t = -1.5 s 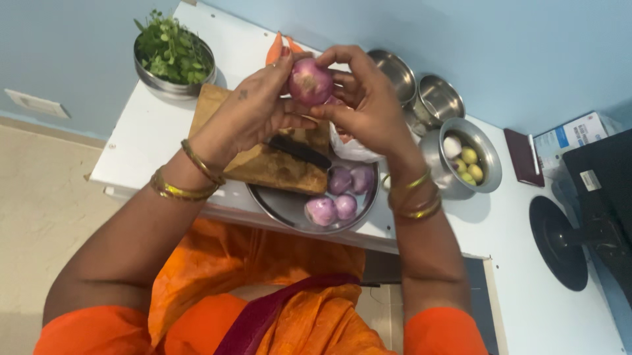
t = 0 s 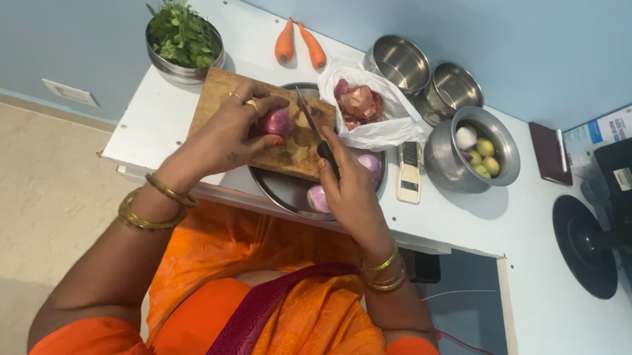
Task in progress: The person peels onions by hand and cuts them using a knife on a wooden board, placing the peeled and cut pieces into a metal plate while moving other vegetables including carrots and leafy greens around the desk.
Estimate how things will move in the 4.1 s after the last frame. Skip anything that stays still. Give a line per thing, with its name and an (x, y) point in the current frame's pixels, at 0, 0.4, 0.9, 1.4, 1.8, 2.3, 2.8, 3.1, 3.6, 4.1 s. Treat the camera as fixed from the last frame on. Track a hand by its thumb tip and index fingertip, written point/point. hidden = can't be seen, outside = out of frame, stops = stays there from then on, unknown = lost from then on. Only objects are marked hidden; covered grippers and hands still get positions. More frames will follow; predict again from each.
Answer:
black-handled kitchen knife: (317, 133) (312, 130) (307, 126) (303, 118) (297, 112) (299, 122) (298, 116) (298, 116) (305, 123) (301, 121)
red onion: (275, 121) (281, 110) (282, 106) stops
left hand: (279, 141)/(286, 104) (287, 129)/(281, 88) (286, 126)/(282, 85) (286, 126)/(279, 84) (285, 127)/(277, 82) (285, 125)/(278, 82) (287, 121)/(279, 84) stops
right hand: (321, 160)/(326, 125) (320, 170)/(324, 132) (315, 167)/(316, 128) (312, 160)/(313, 120) (304, 155)/(306, 113) (305, 162)/(307, 122) (305, 157)/(306, 115) (303, 149)/(304, 112) (309, 166)/(313, 130) (314, 166)/(308, 122)

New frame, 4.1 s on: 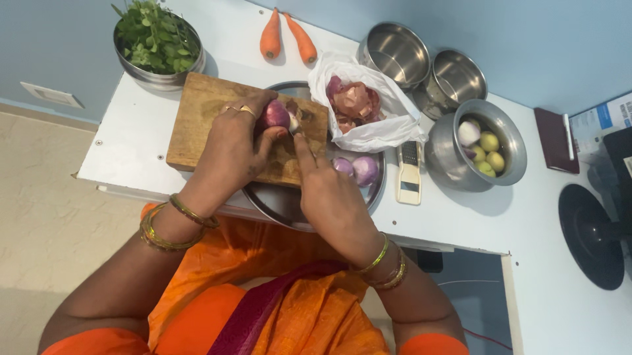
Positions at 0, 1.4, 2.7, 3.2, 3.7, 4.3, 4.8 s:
black-handled kitchen knife: (294, 133) (308, 144) (311, 137) (305, 143) (301, 140) (297, 135) (292, 125)
red onion: (275, 115) (270, 125) (267, 126) (274, 124) stops
left hand: (281, 131)/(272, 95) (291, 134)/(267, 104) (272, 142)/(280, 103) (285, 142)/(277, 99) stops
right hand: (311, 176)/(303, 132) (324, 186)/(322, 150) (321, 171)/(326, 134) (312, 174)/(321, 155) (305, 171)/(319, 160) (300, 168)/(316, 169) (295, 157)/(310, 159)

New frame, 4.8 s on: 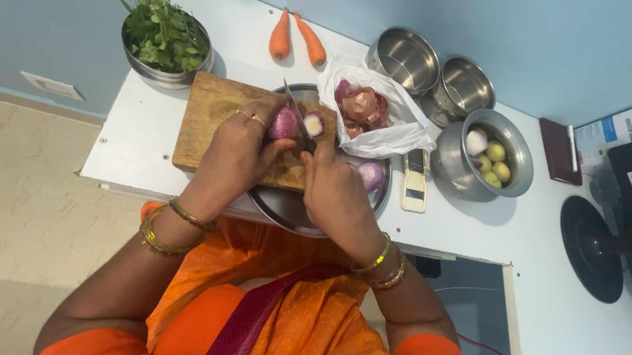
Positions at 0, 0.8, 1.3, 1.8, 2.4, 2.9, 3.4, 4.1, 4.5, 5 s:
black-handled kitchen knife: (301, 124) (298, 120) (303, 135) (305, 152) (319, 147) (293, 146) (296, 147) (282, 136) (284, 148) (285, 146)
red onion: (283, 123) (284, 124) (286, 123) (277, 118) (282, 133) (272, 137) (272, 132) (270, 134) stops
left hand: (291, 143)/(283, 97) (292, 141)/(282, 99) (293, 140)/(283, 97) (286, 133)/(273, 99) (290, 150)/(275, 107) (276, 164)/(260, 120) (273, 148)/(263, 117) (270, 148)/(259, 125) (270, 154)/(257, 130) (271, 154)/(279, 117)
right hand: (303, 156)/(317, 159) (300, 150)/(317, 153) (303, 157)/(316, 158) (306, 177)/(321, 177) (325, 173)/(341, 177) (301, 180)/(314, 157) (301, 179)/(316, 177) (288, 168)/(306, 167) (282, 162)/(303, 159) (283, 159)/(303, 163)

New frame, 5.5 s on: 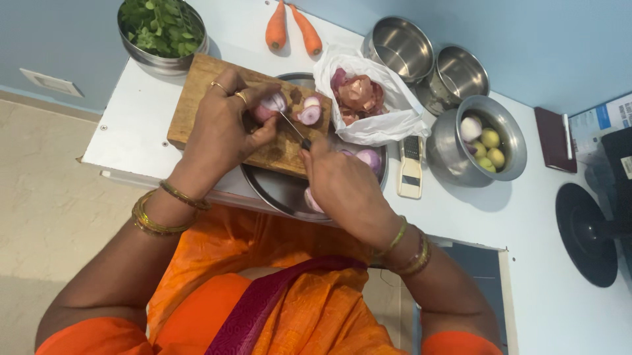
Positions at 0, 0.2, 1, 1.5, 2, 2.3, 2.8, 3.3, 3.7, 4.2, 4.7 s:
black-handled kitchen knife: (297, 133) (288, 124) (288, 133) (303, 151) (335, 148) (290, 70) (278, 66) (287, 108) (263, 75) (233, 86) (223, 89)
red onion: (270, 106) (270, 108) (265, 110) (265, 108) (289, 100) (280, 101) (289, 108) (286, 137) (289, 139) (289, 139) (289, 130)
red onion half: hidden hidden hidden hidden (241, 101) (244, 105) (252, 117) stops
left hand: (271, 120)/(276, 85) (270, 124)/(275, 85) (268, 125)/(271, 86) (267, 121)/(271, 86) (246, 117)/(238, 64) (245, 124)/(248, 65) (250, 130)/(241, 64) (253, 121)/(240, 66) (200, 88)/(190, 52) (216, 92)/(217, 83) (289, 143)/(293, 103)
right hand: (303, 157)/(320, 157) (288, 141)/(305, 145) (287, 151)/(305, 155) (310, 180)/(330, 178) (340, 172)/(355, 173) (293, 125)/(319, 100) (284, 113)/(300, 87) (281, 152)/(303, 132) (272, 86)/(274, 68) (257, 83)/(242, 64) (308, 135)/(306, 113)

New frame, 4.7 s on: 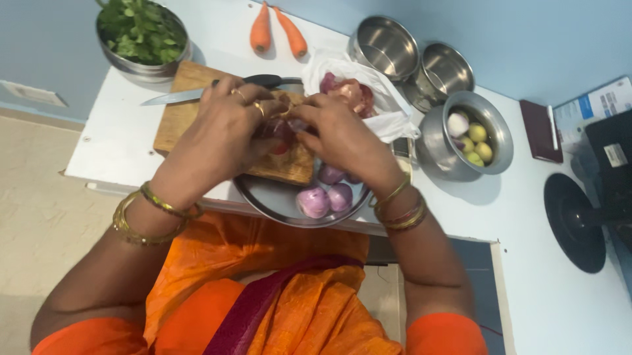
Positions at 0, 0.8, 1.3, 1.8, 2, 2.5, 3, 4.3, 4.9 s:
red onion: (280, 133) (281, 139) (322, 110) (397, 88) (403, 92) (395, 91) (394, 95) (393, 102) (397, 94)
onion tip slice: (299, 124) (355, 104) hidden hidden hidden hidden hidden hidden hidden
left hand: (281, 146)/(283, 106) (278, 155)/(290, 119) (322, 135)/(331, 83) (397, 71)/(402, 71) (397, 83)/(400, 77) (380, 91)/(383, 81) (381, 97)/(381, 89) (377, 97)/(373, 102) (374, 108)/(383, 94)
right hand: (299, 137)/(296, 115) (349, 129)/(350, 123) (356, 118)/(359, 83) (404, 92)/(413, 78) (401, 98)/(415, 82) (393, 101)/(406, 81) (391, 103)/(403, 85) (395, 109)/(405, 91) (398, 106)/(414, 90)

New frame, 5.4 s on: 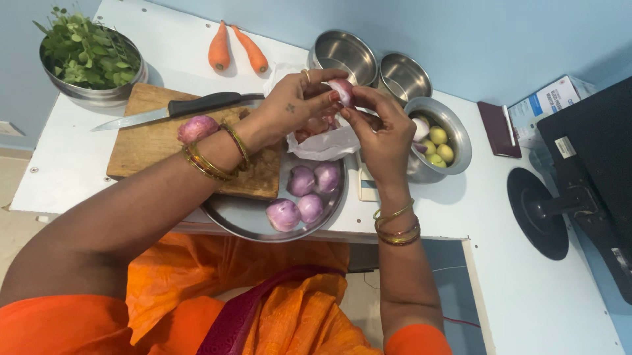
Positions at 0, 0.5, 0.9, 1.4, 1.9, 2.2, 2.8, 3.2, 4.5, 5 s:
red onion: (340, 92) (336, 87) (334, 88) (333, 94) (337, 99) (325, 98) (318, 91) (316, 82) (318, 75) (329, 84)
left hand: (337, 96)/(344, 76) (339, 98)/(340, 74) (339, 100)/(343, 76) (333, 96)/(346, 79) (342, 114)/(348, 90) (327, 124)/(348, 86) (317, 111)/(334, 73) (315, 100)/(332, 61) (319, 92)/(320, 53) (324, 101)/(332, 62)
right hand: (345, 110)/(353, 88) (346, 105)/(349, 96) (346, 103)/(350, 96) (357, 92)/(361, 87) (363, 84)/(365, 78) (360, 85)/(363, 81) (394, 78)/(396, 76) (330, 104)/(330, 98) (341, 105)/(343, 93) (335, 99)/(341, 78)

